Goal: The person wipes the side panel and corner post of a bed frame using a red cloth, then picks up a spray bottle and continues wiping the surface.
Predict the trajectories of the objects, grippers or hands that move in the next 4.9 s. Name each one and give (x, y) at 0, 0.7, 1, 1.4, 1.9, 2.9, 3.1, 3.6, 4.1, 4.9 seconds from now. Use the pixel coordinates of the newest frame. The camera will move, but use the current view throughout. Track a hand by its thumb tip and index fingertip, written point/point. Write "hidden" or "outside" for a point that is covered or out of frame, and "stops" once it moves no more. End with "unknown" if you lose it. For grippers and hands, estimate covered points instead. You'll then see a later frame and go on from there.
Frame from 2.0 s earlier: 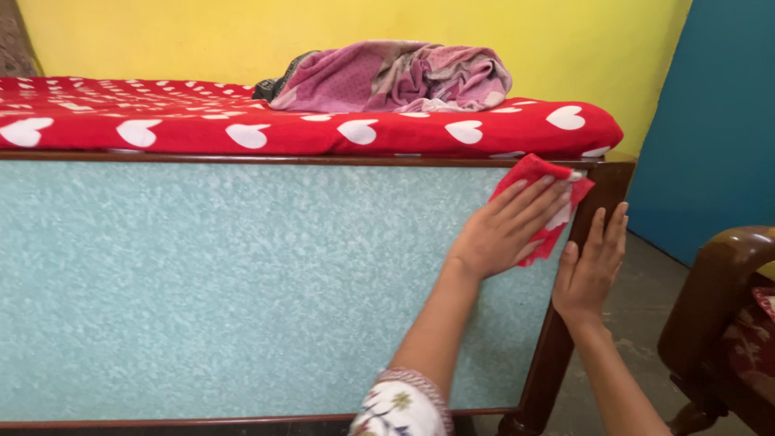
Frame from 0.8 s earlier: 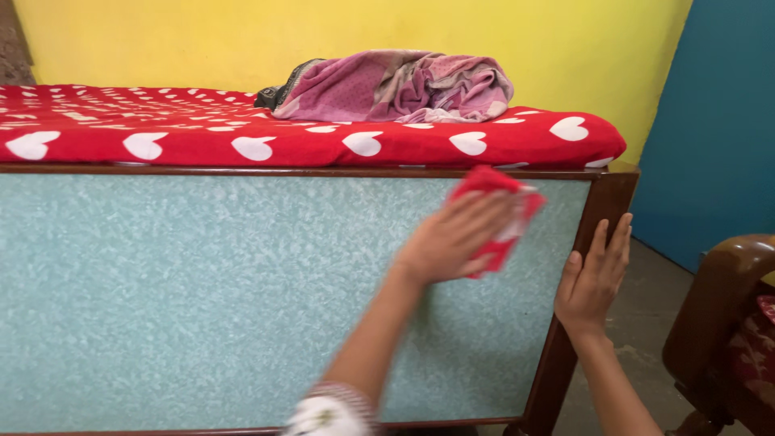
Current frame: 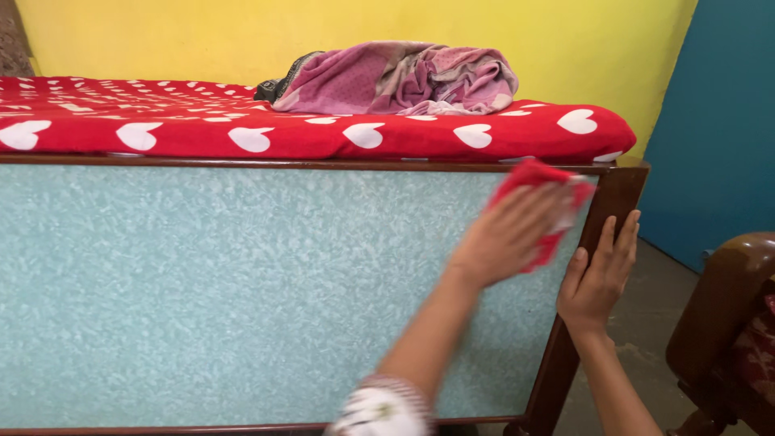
red and white cloth: (541, 208) (164, 227) (416, 223) (514, 217) (206, 212) (152, 221) (198, 217) (549, 210) (147, 211) (423, 218)
left hand: (540, 237)/(566, 196) (205, 247)/(189, 197) (421, 253)/(431, 208) (511, 250)/(534, 205) (233, 241)/(232, 190) (178, 245)/(168, 195) (233, 237)/(216, 188) (546, 241)/(579, 198) (175, 237)/(166, 185) (428, 250)/(445, 202)

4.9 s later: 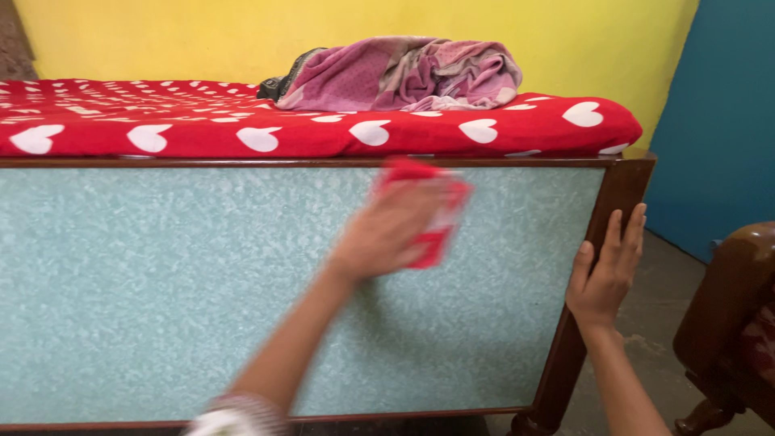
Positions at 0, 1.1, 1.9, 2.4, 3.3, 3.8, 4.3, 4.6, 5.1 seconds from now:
red and white cloth: (419, 211) (522, 206) (399, 208) (476, 209) (556, 202) (312, 231) (379, 253) (391, 250) (394, 252)
left hand: (424, 243)/(440, 195) (512, 247)/(559, 203) (392, 245)/(426, 193) (464, 248)/(504, 199) (552, 243)/(598, 189) (327, 259)/(335, 211) (410, 272)/(393, 226) (401, 285)/(399, 232) (388, 275)/(380, 226)
right hand: (586, 243)/(618, 211) (582, 241)/(611, 211) (584, 242)/(613, 211) (581, 241)/(610, 211) (584, 243)/(613, 212) (587, 245)/(616, 213) (557, 237)/(600, 207) (412, 304)/(388, 272) (395, 294)/(372, 268)

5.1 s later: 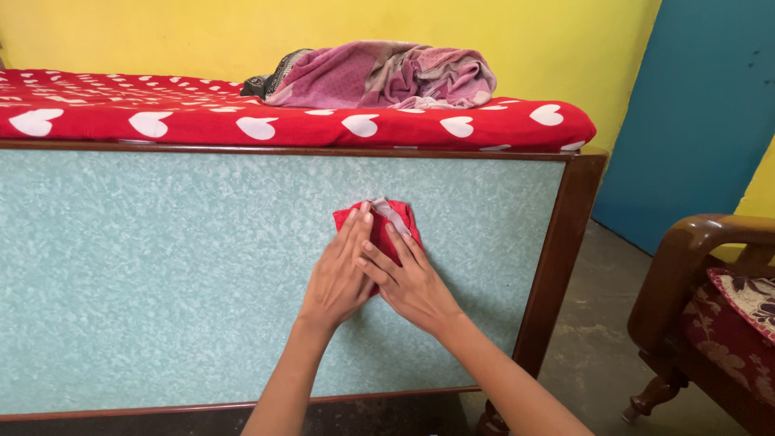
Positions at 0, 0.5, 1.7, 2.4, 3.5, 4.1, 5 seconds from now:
red and white cloth: (380, 239) (491, 201) (547, 178) (587, 195) (555, 276) (574, 215) (533, 388)
left hand: (374, 261)/(368, 213) (338, 253)/(323, 208) (354, 254)/(325, 207) (365, 260)/(332, 205) (369, 259)/(334, 206) (367, 261)/(331, 207) (375, 299)/(367, 258)
right hand: (380, 280)/(360, 254) (481, 236)/(472, 191) (561, 212)/(550, 169) (592, 192)/(624, 175) (590, 255)/(572, 255) (604, 192)/(608, 181) (559, 367)/(541, 373)

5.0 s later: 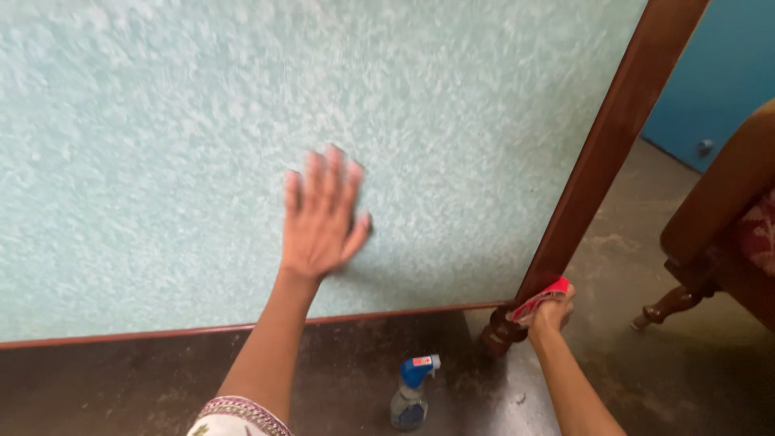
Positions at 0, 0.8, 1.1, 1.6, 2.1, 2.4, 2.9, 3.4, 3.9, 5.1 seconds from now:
red and white cloth: (540, 302) (624, 71) (631, 67) (564, 250) (573, 249) (624, 113) (640, 49) (570, 232) (552, 284) (612, 120)
left hand: (367, 213)/(356, 163) (377, 228)/(380, 188) (381, 233)/(377, 186) (390, 239)/(375, 187) (389, 237)/(376, 186) (386, 238)/(375, 187) (382, 236)/(373, 190) (381, 231)/(372, 189) stops
right hand: (571, 281)/(550, 288) (694, 10)/(689, 18) (688, 25)/(677, 21) (594, 245)/(582, 228) (593, 242)/(567, 240) (671, 90)/(632, 101) (696, 18)/(683, 17) (596, 228)/(597, 206) (570, 276)/(553, 267) (649, 110)/(652, 87)

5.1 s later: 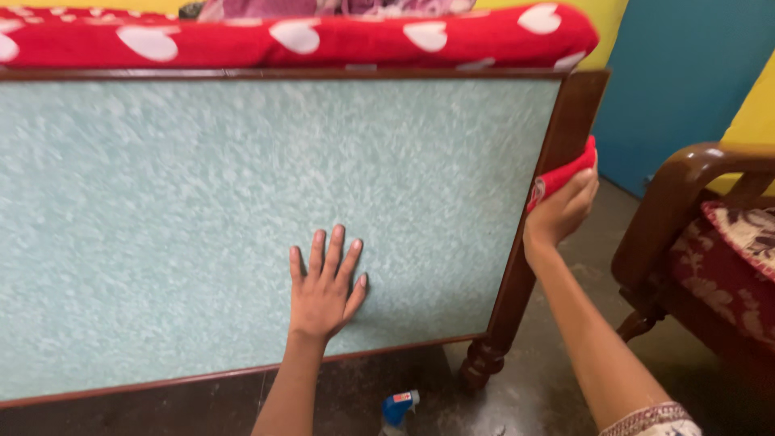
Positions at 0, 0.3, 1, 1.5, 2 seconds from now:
red and white cloth: (562, 178) (528, 290) (535, 257) (575, 123) (545, 281)
left hand: (363, 277)/(356, 240) (374, 284)/(355, 239) (374, 279)/(356, 234) (360, 260)/(353, 222) (363, 245)/(351, 205)
right hand: (589, 172)/(591, 151) (553, 284)/(543, 274) (564, 238)/(538, 243) (618, 91)/(595, 93) (564, 268)/(534, 282)

